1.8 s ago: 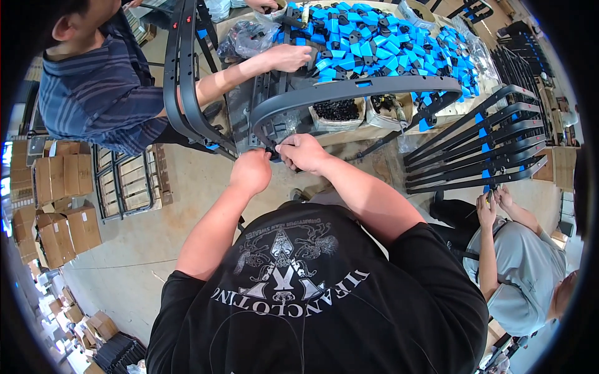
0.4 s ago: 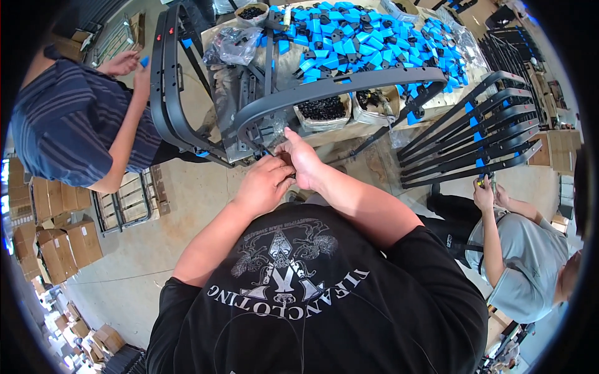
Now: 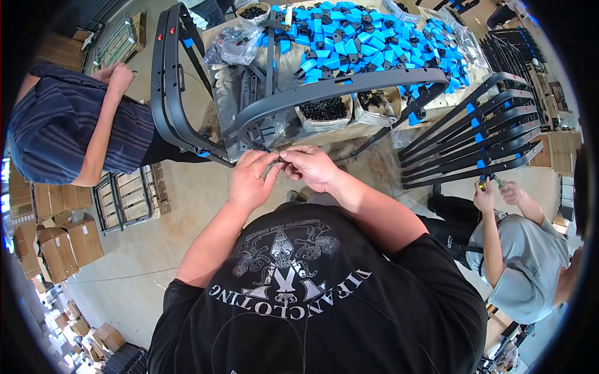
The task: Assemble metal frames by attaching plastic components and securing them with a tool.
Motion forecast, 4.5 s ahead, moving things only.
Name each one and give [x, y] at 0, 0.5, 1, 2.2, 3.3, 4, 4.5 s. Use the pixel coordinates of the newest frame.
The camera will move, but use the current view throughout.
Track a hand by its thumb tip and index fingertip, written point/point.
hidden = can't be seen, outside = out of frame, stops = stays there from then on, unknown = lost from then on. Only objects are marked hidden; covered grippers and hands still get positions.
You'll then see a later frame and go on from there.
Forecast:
yellow and black T-handle hex key: hidden hidden hidden hidden hidden [324, 146] [241, 177]
silver ratchet wrench: hidden hidden hidden hidden hidden [338, 138] [329, 164]
left hand: [277, 167]/[276, 157] [270, 171]/[269, 160] [257, 158]/[253, 160] [256, 158]/[253, 163] [254, 158]/[253, 162] [311, 148]/[311, 141] [235, 173]/[236, 171]
right hand: [283, 153]/[280, 159] [275, 162]/[275, 168] [271, 157]/[271, 153] [265, 148]/[266, 153] [382, 106]/[385, 104] [342, 151]/[336, 151] [319, 172]/[319, 174]

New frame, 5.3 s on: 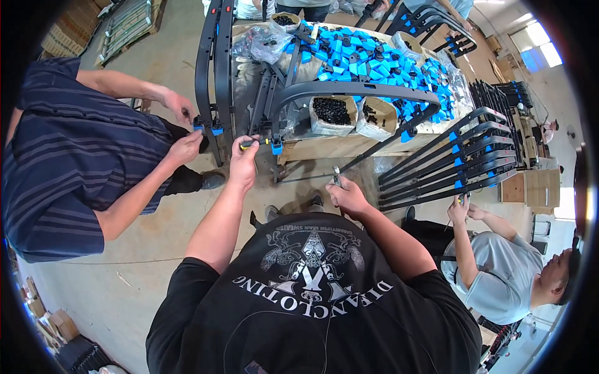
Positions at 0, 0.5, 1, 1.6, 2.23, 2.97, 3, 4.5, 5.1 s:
silver ratchet wrench: [338, 182] [293, 152] [285, 145] [285, 147] [284, 145] [284, 171] [282, 176] [279, 153] [281, 162]
left hand: [253, 141]/[249, 139] [259, 139]/[258, 139] [262, 137]/[258, 142] [263, 140]/[258, 145] [264, 139]/[258, 144] [262, 138]/[258, 143] [262, 139]/[258, 143] [262, 141]/[258, 145] [264, 163]/[258, 163]
right hand: [327, 186]/[329, 189] [292, 160]/[296, 154] [278, 158]/[280, 160] [275, 165]/[278, 170] [281, 164]/[284, 167] [274, 164]/[275, 175] [274, 164]/[277, 172] [279, 168]/[286, 161] [274, 181]/[288, 165]

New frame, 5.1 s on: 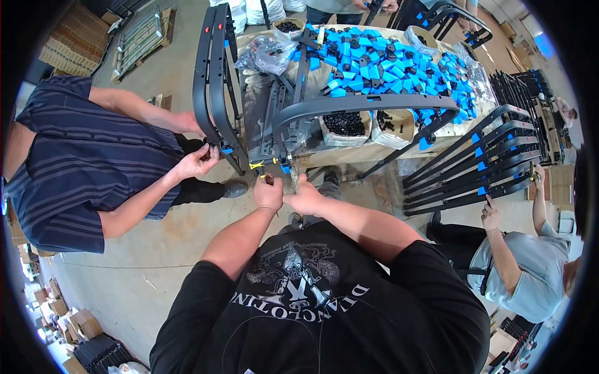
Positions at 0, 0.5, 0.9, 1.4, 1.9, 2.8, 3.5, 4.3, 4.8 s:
yellow and black T-handle hex key: [262, 165] [251, 164] [348, 173] [416, 167] [435, 140] [427, 148] [424, 143] [429, 139] [432, 141]
silver ratchet wrench: [295, 178] [333, 172] [352, 202] [395, 152] [411, 167] [422, 168] [429, 145] [422, 160] [423, 161]
left hand: [279, 178]/[273, 178] [271, 161]/[265, 168] [340, 188]/[342, 187] [401, 155]/[398, 150] [422, 149]/[416, 144] [425, 160]/[424, 158] [437, 147]/[437, 152] [428, 162]/[423, 165] [423, 155]/[418, 157]
right hand: [287, 197]/[303, 180] [328, 182]/[327, 183] [352, 177]/[345, 178] [417, 167]/[415, 161] [439, 137]/[435, 138] [436, 135]/[431, 147] [435, 134]/[427, 144] [432, 134]/[433, 143] [433, 135]/[434, 144]

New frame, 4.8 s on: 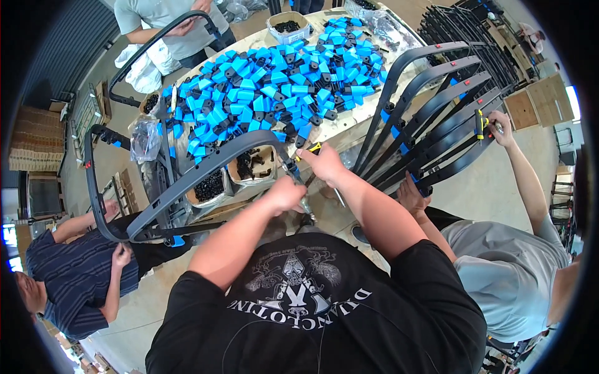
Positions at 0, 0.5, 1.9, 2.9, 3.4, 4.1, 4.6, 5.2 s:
black U-shaped metal frame: [200, 171] [200, 171] [200, 171] [200, 171] [200, 171] [206, 178] [208, 185] [222, 185]
yellow and black T-handle hex key: [313, 149] [311, 148] [310, 150] [322, 178] [239, 176] stops
silver ratchet wrench: [299, 184] [296, 182] [300, 189] [229, 183] hidden hidden hidden hidden
left hand: [295, 179]/[291, 182] [303, 182]/[299, 185] [302, 184]/[288, 183] [237, 189]/[226, 174] [208, 253]/[206, 247] [179, 234]/[175, 237] [182, 239]/[181, 244] [188, 236]/[178, 235]
right hand: [297, 152]/[314, 153] [297, 152]/[311, 155] [308, 175]/[316, 170] [316, 180]/[320, 178] [276, 187]/[285, 183] [289, 167]/[303, 154] [283, 173]/[291, 174] [290, 167]/[303, 153]

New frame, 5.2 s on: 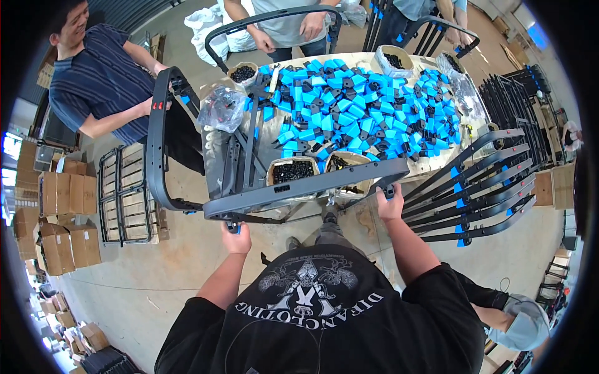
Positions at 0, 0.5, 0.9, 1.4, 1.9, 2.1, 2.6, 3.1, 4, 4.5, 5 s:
black U-shaped metal frame: [307, 186] [306, 186] [303, 176] [290, 190] stops
small red plastic insert: hidden hidden hidden hidden hidden hidden hidden [256, 152] [288, 190] [289, 189] [286, 193]
left hand: [244, 224]/[229, 219] [248, 225]/[240, 214] [245, 233]/[234, 227] [204, 137]/[209, 134] [230, 113]/[231, 108] [235, 110]/[233, 99] [229, 108]/[227, 102] [258, 154]/[262, 139] [277, 196]/[278, 184] [276, 201]/[278, 179] [272, 208]/[272, 175]
right hand: [375, 191]/[387, 183] [371, 197]/[376, 181] [397, 167]/[413, 147] [280, 126]/[281, 121] [279, 143]/[281, 134] [277, 145]/[279, 135] [279, 150]/[281, 140] [283, 140]/[289, 135] stops

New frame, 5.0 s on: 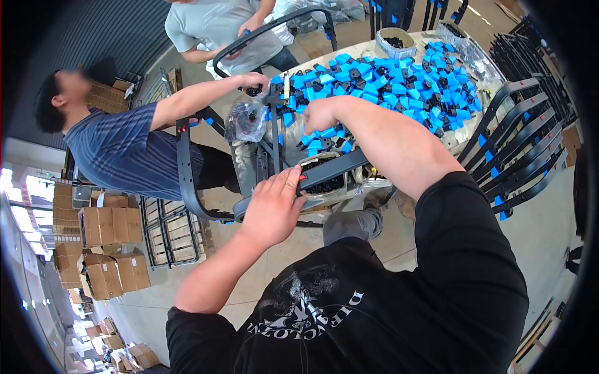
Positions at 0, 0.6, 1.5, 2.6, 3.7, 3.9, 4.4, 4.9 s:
black U-shaped metal frame: [186, 159] [186, 159] [186, 159] [201, 148] [182, 171] [185, 195] [214, 267] [283, 296]
small red plastic insert: [301, 178] [302, 205] [302, 205] hidden hidden hidden hidden hidden
left hand: [298, 199]/[292, 166] [279, 217]/[265, 212] [295, 237]/[270, 228] [288, 340]/[286, 337] [221, 295]/[224, 296] [225, 302]/[228, 304] [219, 286]/[221, 287] [213, 280]/[218, 281]
right hand: [309, 137]/[313, 129] [303, 131]/[310, 127] [427, 259]/[429, 256] [202, 182]/[213, 175] [189, 218]/[196, 205] [201, 248]/[207, 233] [268, 324]/[276, 311] [355, 318]/[358, 294]

